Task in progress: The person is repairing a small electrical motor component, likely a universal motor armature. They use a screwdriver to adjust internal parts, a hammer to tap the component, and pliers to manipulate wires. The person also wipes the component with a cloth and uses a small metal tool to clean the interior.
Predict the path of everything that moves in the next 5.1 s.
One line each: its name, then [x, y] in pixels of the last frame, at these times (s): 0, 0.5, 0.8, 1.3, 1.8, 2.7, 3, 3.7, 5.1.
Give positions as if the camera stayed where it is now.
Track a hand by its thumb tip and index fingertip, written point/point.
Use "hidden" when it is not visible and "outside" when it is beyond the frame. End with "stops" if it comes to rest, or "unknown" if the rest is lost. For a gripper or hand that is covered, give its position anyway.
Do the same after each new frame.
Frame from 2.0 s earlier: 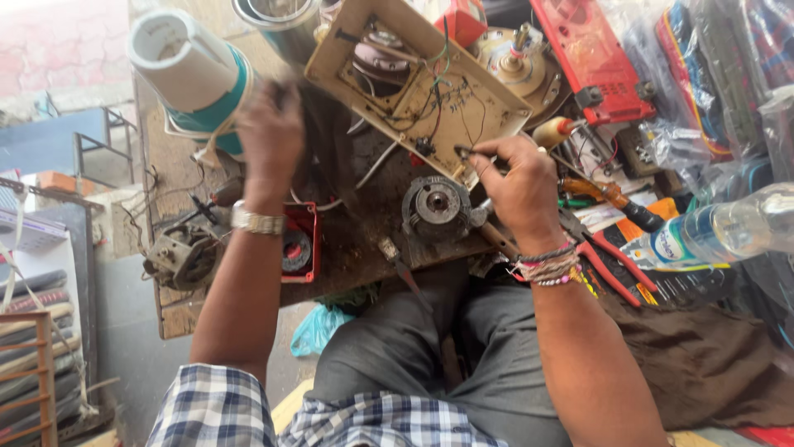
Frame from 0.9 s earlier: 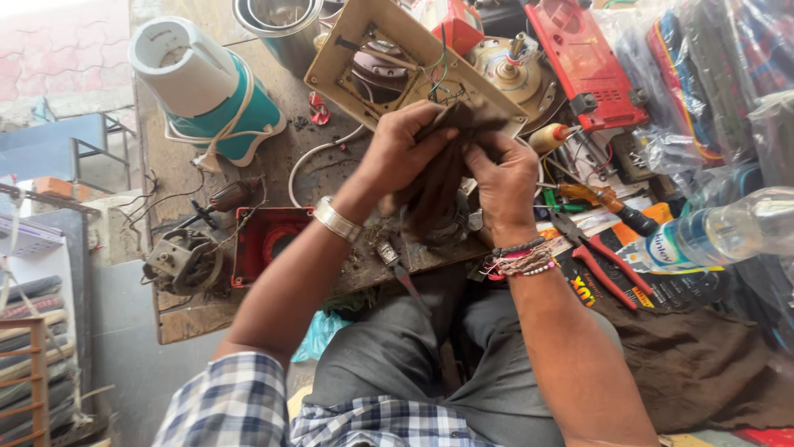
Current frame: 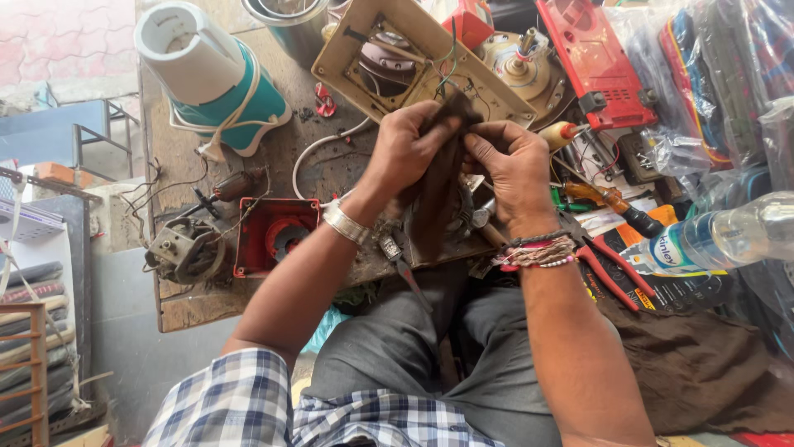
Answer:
dark brown wiping rag: [440, 168] [452, 166] [446, 157] [439, 186] [443, 188] [440, 157] [453, 130] [451, 129] [439, 153]
small metal washer ring: [491, 112] [481, 116] [476, 118] [476, 123] [477, 129] hidden hidden [424, 107] hidden
left hand: [450, 120]/[449, 118] [456, 127]/[456, 121] [427, 125]/[434, 114] [458, 153]/[462, 140] [473, 147]/[461, 146] [431, 109]/[440, 108] [426, 111]/[430, 110] [409, 99]/[423, 111] [449, 122]/[449, 116]
right hand: [469, 138]/[470, 132] [470, 142]/[468, 129] [483, 130]/[484, 116] [468, 154]/[469, 139] [476, 151]/[484, 141] [459, 162]/[467, 129] [497, 132]/[499, 120] [502, 128]/[498, 122] [473, 123]/[469, 122]

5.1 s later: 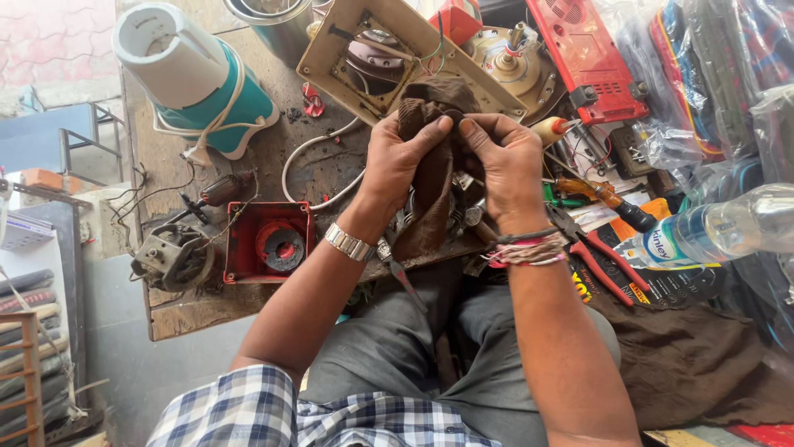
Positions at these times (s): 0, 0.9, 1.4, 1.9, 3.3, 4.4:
dark brown wiping rag: [432, 155] [423, 155] [346, 59] hidden [174, 64] [174, 64]
small metal washer ring: hidden hidden [535, 109] [526, 127] [517, 143] [517, 144]
round grey electric motor: [431, 209] [431, 209] [431, 209] [431, 209] [408, 185] [409, 188]
left hand: [442, 122]/[443, 117] [448, 140]/[448, 119] [248, 14]/[239, 13] unknown
right hand: [466, 123]/[462, 123] [469, 133]/[472, 132] [547, 117]/[549, 120] [537, 129]/[545, 128] [525, 144]/[532, 143] [525, 144]/[533, 143]

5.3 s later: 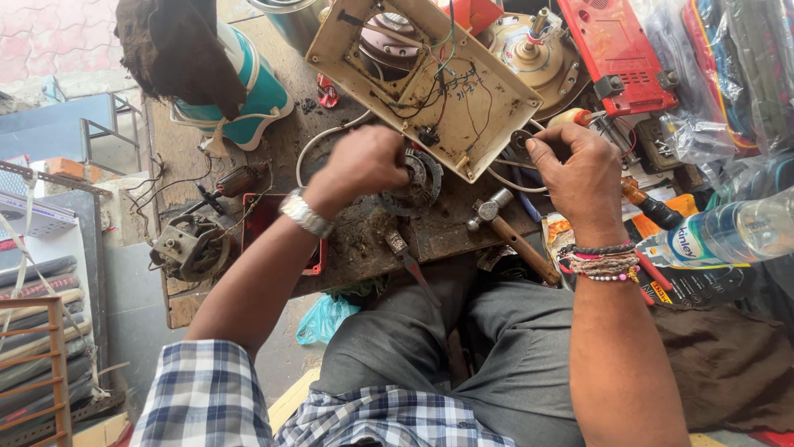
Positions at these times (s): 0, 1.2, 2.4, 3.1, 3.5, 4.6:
small metal washer ring: [522, 142] hidden [468, 220] stops
wooden-handled ball-peen hammer: [511, 235] [501, 226] [487, 233] [487, 224] [507, 228] [472, 224]
left hand: [393, 173]/[387, 163] [452, 242]/[438, 228] [467, 226]/[460, 216] [468, 225]/[459, 214] [468, 229]/[459, 209] [463, 238]/[442, 203]
right hand: [530, 140]/[540, 139] [502, 233]/[516, 217] [480, 244]/[501, 222] [485, 225]/[501, 201] [506, 234]/[518, 217] [471, 241]/[487, 216]

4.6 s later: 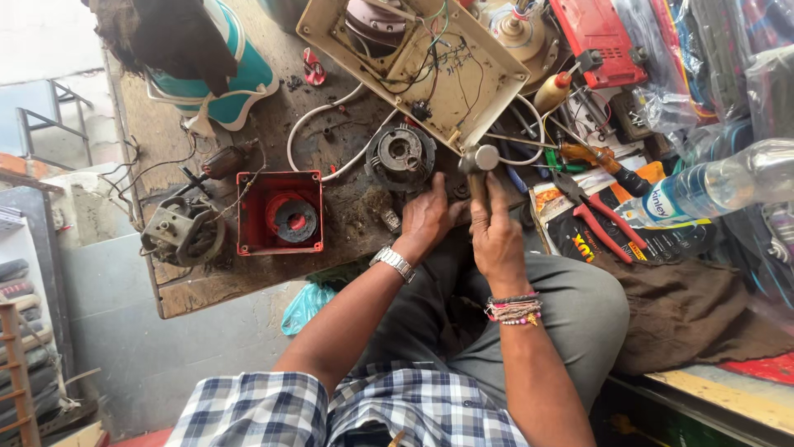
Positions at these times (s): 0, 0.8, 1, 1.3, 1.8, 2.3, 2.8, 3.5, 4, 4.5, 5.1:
wooden-handled ball-peen hammer: [478, 186] [532, 184] [538, 181] [540, 180] [522, 178] [495, 206] [592, 182] [641, 176] [637, 164] [609, 170] [609, 170]
left hand: [460, 207]/[438, 174] [468, 195]/[455, 174] [467, 195]/[458, 174] [464, 197]/[455, 171] [463, 193]/[454, 176] [462, 195]/[455, 179] [465, 193]/[452, 178] [487, 171]/[479, 172] [438, 194]/[435, 189] [399, 172]/[357, 112] [409, 181]/[366, 111]
right hand: [475, 205]/[488, 181] [510, 199]/[517, 182] [508, 200]/[516, 183] [502, 201]/[517, 178] [495, 201]/[516, 177] [485, 202]/[507, 177] [553, 192]/[572, 165] [571, 190]/[594, 171] [585, 187]/[603, 164] [496, 178]/[488, 168] [450, 194]/[442, 174]

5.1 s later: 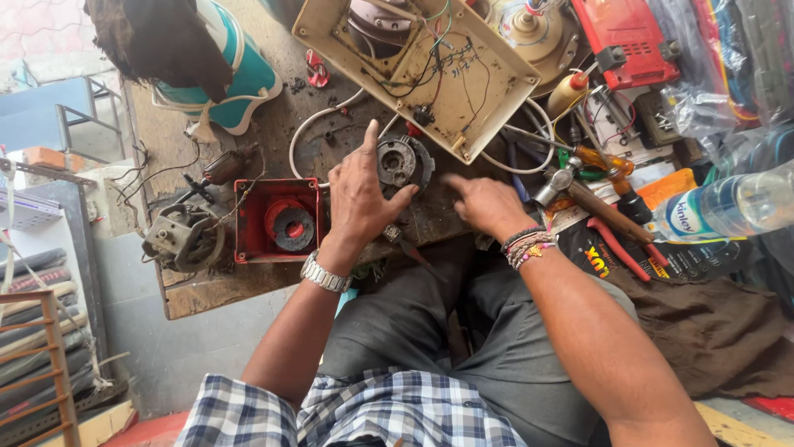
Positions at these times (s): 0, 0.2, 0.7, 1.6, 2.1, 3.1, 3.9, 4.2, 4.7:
round grey electric motor: [401, 164] [401, 162] [399, 157] [395, 159] [395, 162] [359, 126] [439, 190] [444, 190] [451, 190]
worn dark-handled paintbrush: [404, 245] [404, 245] [402, 250] [585, 134] [597, 117] [545, 114] [639, 163] [628, 147] [633, 153]
left hand: [412, 192]/[367, 120] [413, 183]/[366, 111] [407, 182]/[369, 109] [483, 196]/[494, 178] [419, 198]/[347, 138] [363, 173]/[379, 130] [439, 233]/[410, 187] [458, 225]/[413, 169] [464, 220]/[426, 159]
right hand: [456, 204]/[449, 183] [436, 236]/[447, 226] [433, 254]/[441, 244] [571, 159]/[590, 148] [579, 141]/[602, 124] [530, 137]/[546, 110] [628, 179]/[629, 163] [599, 170]/[590, 159] [612, 174]/[624, 166]

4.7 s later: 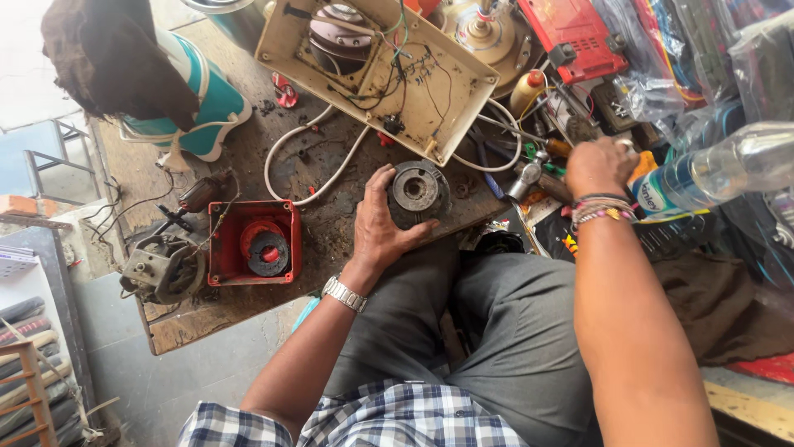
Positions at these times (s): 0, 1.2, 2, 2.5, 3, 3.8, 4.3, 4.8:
round grey electric motor: [417, 194] [416, 183] [416, 181] [415, 179] [416, 178] [415, 177] [414, 179] [402, 184]
worn dark-handled paintbrush: [589, 143] [587, 173] stops
small green-handled screwdriver: hidden [439, 189] [424, 178] [429, 173] [421, 179] [429, 184] [430, 174] [442, 172]
left hand: [432, 222]/[388, 165] [431, 218]/[389, 162] [428, 218]/[392, 159] [430, 214]/[391, 157] [429, 213]/[391, 156] [427, 212]/[389, 155] [427, 215]/[391, 156] [423, 213]/[372, 160]
right hand: [575, 164]/[586, 155] [436, 202]/[447, 195] [425, 188]/[426, 179] [433, 186]/[432, 174] [428, 193]/[425, 179] [418, 190]/[422, 179] [425, 182]/[435, 181] [441, 183]/[442, 171]

